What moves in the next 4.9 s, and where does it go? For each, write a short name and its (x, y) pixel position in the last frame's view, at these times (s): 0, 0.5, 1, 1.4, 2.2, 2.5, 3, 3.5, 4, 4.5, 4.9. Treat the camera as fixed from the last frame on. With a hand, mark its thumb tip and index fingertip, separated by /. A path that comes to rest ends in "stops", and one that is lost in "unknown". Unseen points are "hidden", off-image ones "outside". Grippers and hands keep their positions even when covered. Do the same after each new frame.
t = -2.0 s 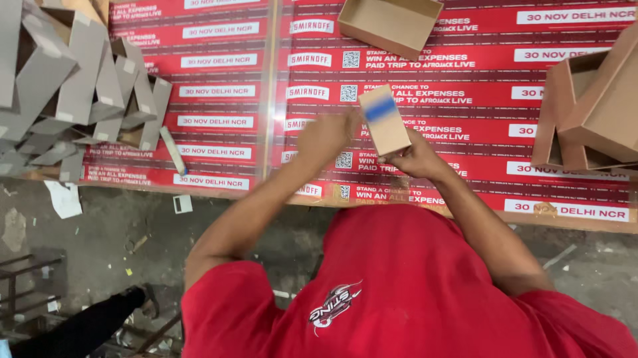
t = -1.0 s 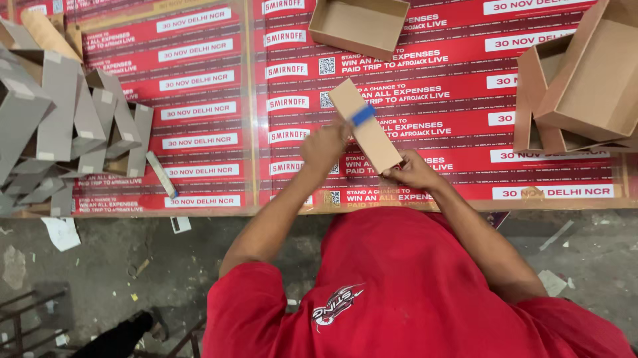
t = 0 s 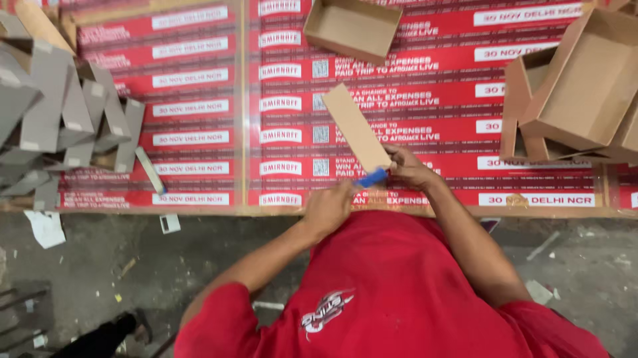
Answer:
blue-tipped hand tool: (368, 181) (339, 127) (381, 173) (318, 76) (319, 149) (374, 155) (394, 122) (392, 136) (365, 178) (369, 172) (352, 161)
open brown cardboard box: (356, 129) (368, 129) (367, 123) (364, 127) (363, 148) (380, 120) (389, 122) (392, 128) (575, 73) outside outside
left hand: (350, 188)/(350, 185) (325, 137)/(316, 141) (359, 174)/(358, 168) (312, 98)/(306, 101) (312, 166)/(316, 165) (360, 165)/(355, 162) (376, 129)/(371, 123) (376, 143)/(376, 141) (355, 184)/(351, 186) (358, 176)/(352, 179) (349, 174)/(352, 180)
right hand: (376, 161)/(367, 140) (369, 167)/(367, 142) (383, 149)/(377, 144) (382, 152)/(376, 146) (388, 163)/(380, 157) (399, 170)/(394, 158) (396, 173)/(396, 161) (401, 174)/(398, 170) (585, 164)/(566, 149) outside (389, 81)/(381, 42)

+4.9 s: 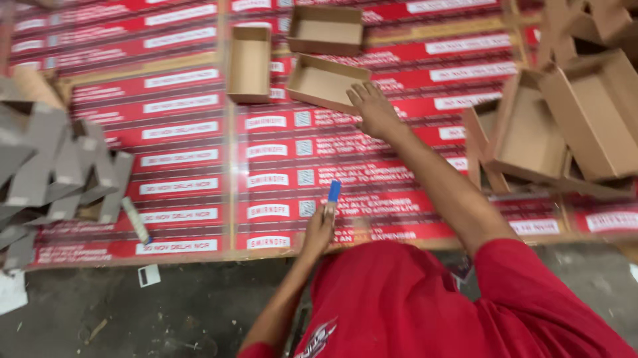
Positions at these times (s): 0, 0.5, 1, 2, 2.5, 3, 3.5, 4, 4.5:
blue-tipped hand tool: (333, 197) (345, 196) (290, 123) (338, 151) (344, 156) (311, 130) (355, 178) (353, 170) (320, 134)
open brown cardboard box: (328, 85) (336, 173) (345, 167) (355, 163) (372, 173) (361, 161) (358, 164) (366, 172) (369, 179)
left hand: (330, 209)/(333, 215) (334, 202)/(329, 204) (288, 136)/(283, 140) (325, 162)/(327, 164) (334, 162)/(332, 157) (315, 151)/(307, 147) (347, 185)/(337, 189) (344, 177)/(337, 179) (321, 139)/(314, 140)
right hand: (362, 125)/(353, 93) (359, 200)/(353, 197) (364, 207)/(357, 199) (360, 197)/(359, 181) (373, 193)/(368, 186) (368, 192)/(365, 181) (365, 203)/(361, 197) (368, 206)/(368, 193) (373, 204)/(371, 195)

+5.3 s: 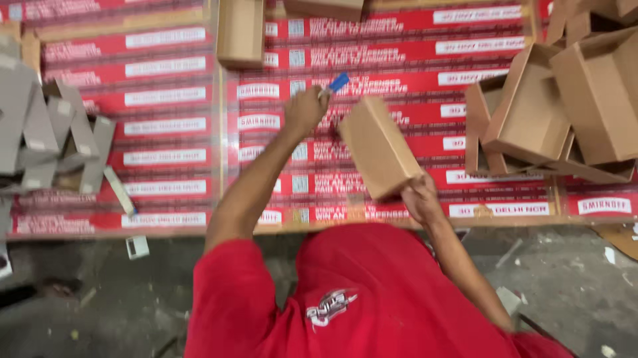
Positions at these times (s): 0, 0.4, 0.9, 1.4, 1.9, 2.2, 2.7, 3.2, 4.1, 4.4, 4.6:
blue-tipped hand tool: (335, 87) (357, 104) (403, 160) (353, 156) (398, 175) (357, 127) (330, 119) (351, 168) (385, 162) (353, 102) (378, 137)
open brown cardboard box: (379, 147) (380, 150) (368, 149) (377, 149) (363, 148) (366, 152) (366, 167) (376, 149) (374, 141) (370, 149) (364, 144)
left hand: (332, 92)/(324, 96) (350, 114)/(344, 112) (388, 178)/(383, 170) (342, 172)/(342, 169) (389, 182)/(383, 179) (350, 139)/(345, 138) (328, 127)/(332, 144) (356, 176)/(361, 185) (374, 167)/(368, 162) (350, 112)/(338, 114) (368, 151)/(360, 148)
right hand: (413, 181)/(404, 167) (385, 198)/(432, 153) (387, 188)/(425, 155) (389, 194)/(424, 155) (393, 189)/(408, 154) (388, 186)/(400, 154) (409, 171)/(401, 153) (394, 134)/(384, 134) (381, 170)/(376, 157) (379, 175)/(372, 158) (377, 175)/(371, 161)

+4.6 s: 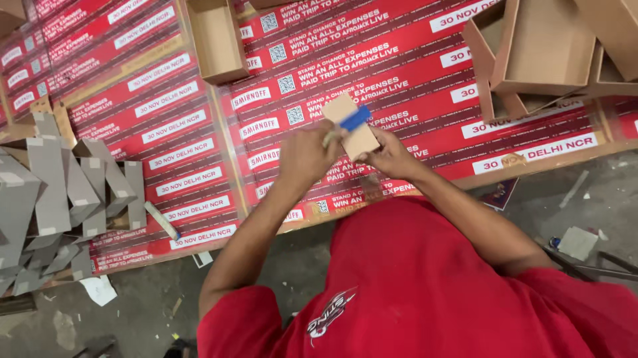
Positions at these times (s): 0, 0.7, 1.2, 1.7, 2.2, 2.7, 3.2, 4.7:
blue-tipped hand tool: (349, 123) (366, 155) (336, 111) (310, 100) (340, 141) (331, 143) (284, 191) (348, 185)
open brown cardboard box: (351, 126) (341, 115) (357, 128) (360, 142) (556, 32) (558, 22) stops
open brown cardboard box: hidden (230, 64) (230, 64) (230, 64) (230, 64) (230, 64) (232, 122) (308, 141)
left hand: (341, 141)/(334, 138) (353, 169)/(351, 164) (325, 126)/(324, 117) (313, 108)/(306, 116) (338, 147)/(330, 151) (328, 152)/(330, 160) (284, 202)/(291, 199) (339, 193)/(339, 195)
right hand: (363, 159)/(358, 145) (362, 164)/(361, 157) (376, 165)/(372, 148) (376, 181)/(372, 158) (600, 101)/(595, 80) (371, 111)/(355, 76) (327, 138)/(320, 133) (368, 165)/(360, 160)

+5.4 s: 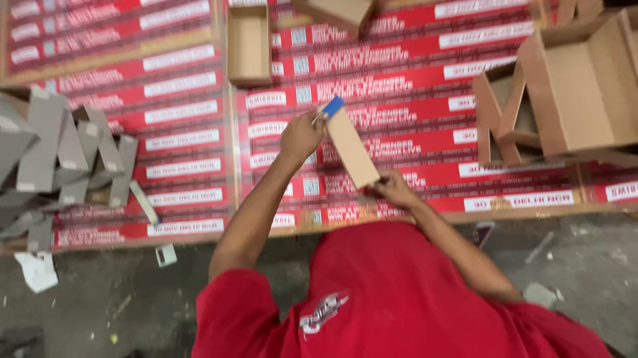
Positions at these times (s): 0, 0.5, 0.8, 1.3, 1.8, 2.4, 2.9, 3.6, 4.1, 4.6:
blue-tipped hand tool: (329, 110) (318, 170) (327, 151) (310, 111) (355, 154) (347, 149) (387, 161) (393, 159) (342, 159) (386, 112)
open brown cardboard box: (351, 147) (334, 134) (349, 146) (345, 142) (366, 142) (385, 125) (382, 121) (383, 120) (380, 124) (396, 124)
left hand: (322, 121)/(317, 122) (314, 177)/(318, 194) (321, 160)/(319, 174) (307, 118)/(302, 129) (336, 162)/(338, 159) (341, 155)/(340, 172) (374, 169)/(371, 167) (377, 164)/(372, 155) (341, 161)/(343, 175) (370, 119)/(365, 123)
right hand: (367, 187)/(360, 183) (351, 165)/(343, 152) (356, 172)/(351, 156) (358, 171)/(352, 168) (383, 169)/(366, 154) (367, 176)/(366, 156) (394, 173)/(384, 165) (407, 163)/(397, 149) (386, 150)/(387, 133) (395, 153)/(391, 141)

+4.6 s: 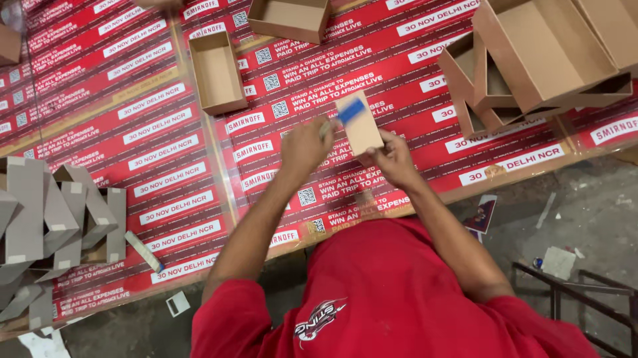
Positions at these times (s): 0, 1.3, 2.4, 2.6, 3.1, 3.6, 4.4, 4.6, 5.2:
blue-tipped hand tool: (346, 115) (322, 97) (359, 170) (340, 156) (335, 141) (347, 163) (330, 112) (344, 126) (330, 212)
open brown cardboard box: (359, 124) (361, 147) (353, 153) (345, 152) (352, 174) (362, 195) (362, 161) (365, 169) (482, 60)
left hand: (332, 125)/(329, 130) (316, 100)/(308, 106) (349, 177)/(338, 177) (333, 162)/(327, 175) (322, 145)/(327, 147) (341, 169)/(330, 186) (323, 114)/(317, 119) (335, 125)/(327, 125) (325, 217)/(320, 220)
right hand: (365, 152)/(359, 142) (378, 181)/(373, 172) (356, 169)/(352, 150) (355, 183)/(349, 173) (367, 189)/(364, 187) (369, 201)/(358, 191) (376, 204)/(372, 196) (380, 199)/(375, 189) (488, 163)/(485, 160)

